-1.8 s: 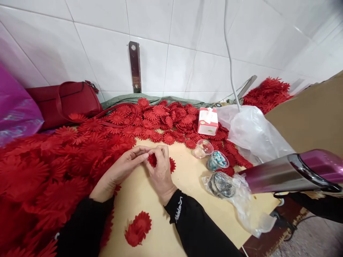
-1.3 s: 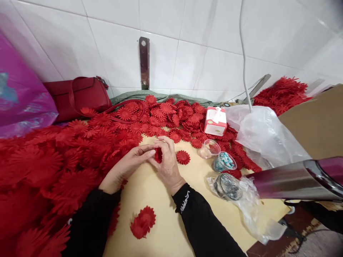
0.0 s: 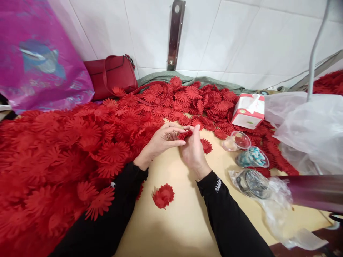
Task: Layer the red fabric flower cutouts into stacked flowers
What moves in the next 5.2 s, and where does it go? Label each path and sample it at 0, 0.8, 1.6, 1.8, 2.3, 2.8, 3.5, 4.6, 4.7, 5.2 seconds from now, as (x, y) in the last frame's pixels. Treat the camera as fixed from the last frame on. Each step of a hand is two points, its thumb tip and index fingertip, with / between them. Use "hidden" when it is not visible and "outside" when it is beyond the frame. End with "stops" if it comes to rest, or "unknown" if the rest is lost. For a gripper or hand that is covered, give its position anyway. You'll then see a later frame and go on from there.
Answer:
stack of red fabric flower cutouts: (184, 136) (183, 133) (185, 126) (179, 128) (180, 129) (180, 131) (178, 131) (186, 134) (190, 133) (187, 134)
left hand: (186, 144)/(185, 134) (181, 135)/(180, 129) (180, 129)/(178, 127) (178, 129)/(176, 125) (179, 131)/(175, 127) (181, 132)/(180, 130) (180, 131)/(179, 132) (178, 130)/(174, 124) (175, 127)/(172, 122) (177, 125)/(175, 128)
right hand: (197, 124)/(181, 130) (181, 132)/(180, 132) (188, 131)/(185, 130) (182, 138)/(174, 137) (181, 135)/(182, 129) (181, 134)/(180, 134) (180, 134)/(180, 133) (184, 132)/(181, 132) (187, 131)/(184, 129) (186, 129)/(184, 140)

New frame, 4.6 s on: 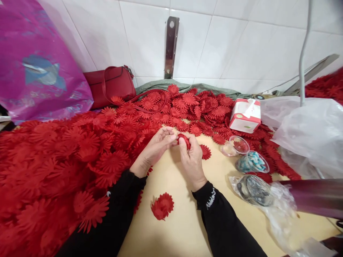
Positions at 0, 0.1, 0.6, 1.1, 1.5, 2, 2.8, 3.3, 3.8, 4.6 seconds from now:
stack of red fabric flower cutouts: (184, 141) (188, 139) (185, 141) (176, 135) (181, 139) (181, 138) (173, 133) (179, 136) (174, 136) (169, 131)
left hand: (176, 137)/(172, 131) (173, 134)/(170, 129) (174, 132)/(173, 134) (178, 136)/(176, 137) (179, 141)/(179, 140) (180, 141)/(179, 141) (174, 134)/(170, 133) (180, 138)/(179, 137) (176, 135)/(170, 142) (171, 131)/(168, 132)
right hand: (182, 139)/(179, 139) (185, 137)/(182, 136) (184, 136)/(182, 146) (174, 145)/(179, 126) (178, 142)/(177, 134) (181, 140)/(178, 133) (196, 133)/(192, 139) (187, 134)/(183, 135) (179, 140)/(182, 133) (188, 137)/(195, 130)

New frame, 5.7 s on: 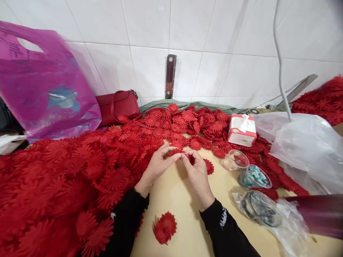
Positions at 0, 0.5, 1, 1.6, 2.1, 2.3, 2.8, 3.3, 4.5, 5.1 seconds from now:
stack of red fabric flower cutouts: (177, 151) (173, 148) (173, 142) (178, 150) (173, 153) (169, 147) (166, 144) (167, 145) (166, 143) (156, 144)
red fabric flower cutout: hidden hidden hidden hidden hidden hidden (169, 169) (169, 169) (160, 166) (178, 183)
left hand: (178, 154)/(179, 154) (176, 151)/(178, 152) (175, 152)/(172, 141) (179, 155)/(176, 151) (177, 152)/(175, 152) (169, 145)/(167, 147) (167, 144)/(165, 146) (166, 144)/(164, 146) (167, 139)/(159, 147) (163, 138)/(157, 138)
right hand: (182, 153)/(182, 156) (197, 150)/(200, 151) (170, 160)/(164, 148) (182, 153)/(182, 149) (181, 154)/(177, 154) (191, 151)/(187, 155) (180, 156)/(178, 148) (190, 149)/(186, 154) (170, 162)/(164, 157) (180, 153)/(178, 157)

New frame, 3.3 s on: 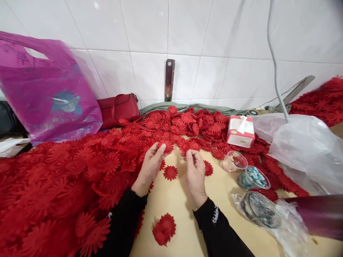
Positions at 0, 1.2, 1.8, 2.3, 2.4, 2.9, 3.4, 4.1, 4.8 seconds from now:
stack of red fabric flower cutouts: (167, 147) (165, 145) (155, 146) (174, 153) (183, 159) (172, 156) (173, 159) (178, 156) (172, 165)
red fabric flower cutout: (170, 173) (159, 167) (177, 184) hidden hidden hidden hidden hidden hidden
left hand: (165, 146)/(164, 148) (166, 141)/(159, 149) (162, 140)/(157, 140) (172, 154)/(176, 147) (179, 159)/(183, 154) (177, 156)/(176, 154) (174, 155)/(176, 156) (177, 155)/(177, 154) (179, 158)/(178, 159)
right hand: (189, 151)/(185, 156) (169, 163)/(164, 159) (179, 155)/(177, 159) (177, 161)/(178, 158) (185, 155)/(186, 154) (182, 155)/(180, 150) (179, 155)/(178, 155) (181, 154)/(188, 149) (177, 157)/(177, 147)

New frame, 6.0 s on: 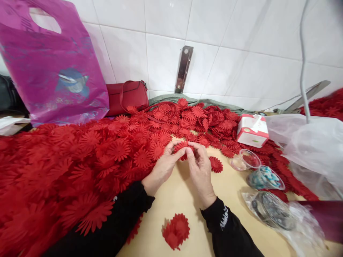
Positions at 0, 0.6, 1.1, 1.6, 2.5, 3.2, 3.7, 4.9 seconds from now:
left hand: (187, 148)/(182, 142) (189, 149)/(184, 141) (194, 154)/(189, 143) (191, 149)/(189, 144) (188, 147)/(187, 145) (186, 145)/(183, 146) (188, 146)/(184, 147) unknown
right hand: (188, 149)/(187, 144) (205, 144)/(205, 143) (192, 152)/(189, 141) (194, 146)/(193, 143) (189, 148)/(190, 142) (197, 144)/(201, 141) (201, 145)/(202, 142) (185, 156)/(184, 143)

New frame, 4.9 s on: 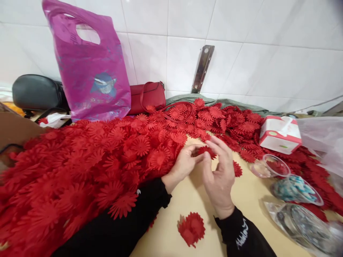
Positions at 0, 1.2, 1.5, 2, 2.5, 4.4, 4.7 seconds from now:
stack of red fabric flower cutouts: hidden (194, 147) (201, 147) (198, 147) (205, 147) (203, 148) (197, 151)
right hand: (203, 156)/(202, 142) (197, 156)/(193, 146) (206, 148)/(206, 143) (216, 146)/(217, 145) (204, 151)/(211, 142) (194, 161)/(184, 148) (206, 149)/(206, 144)

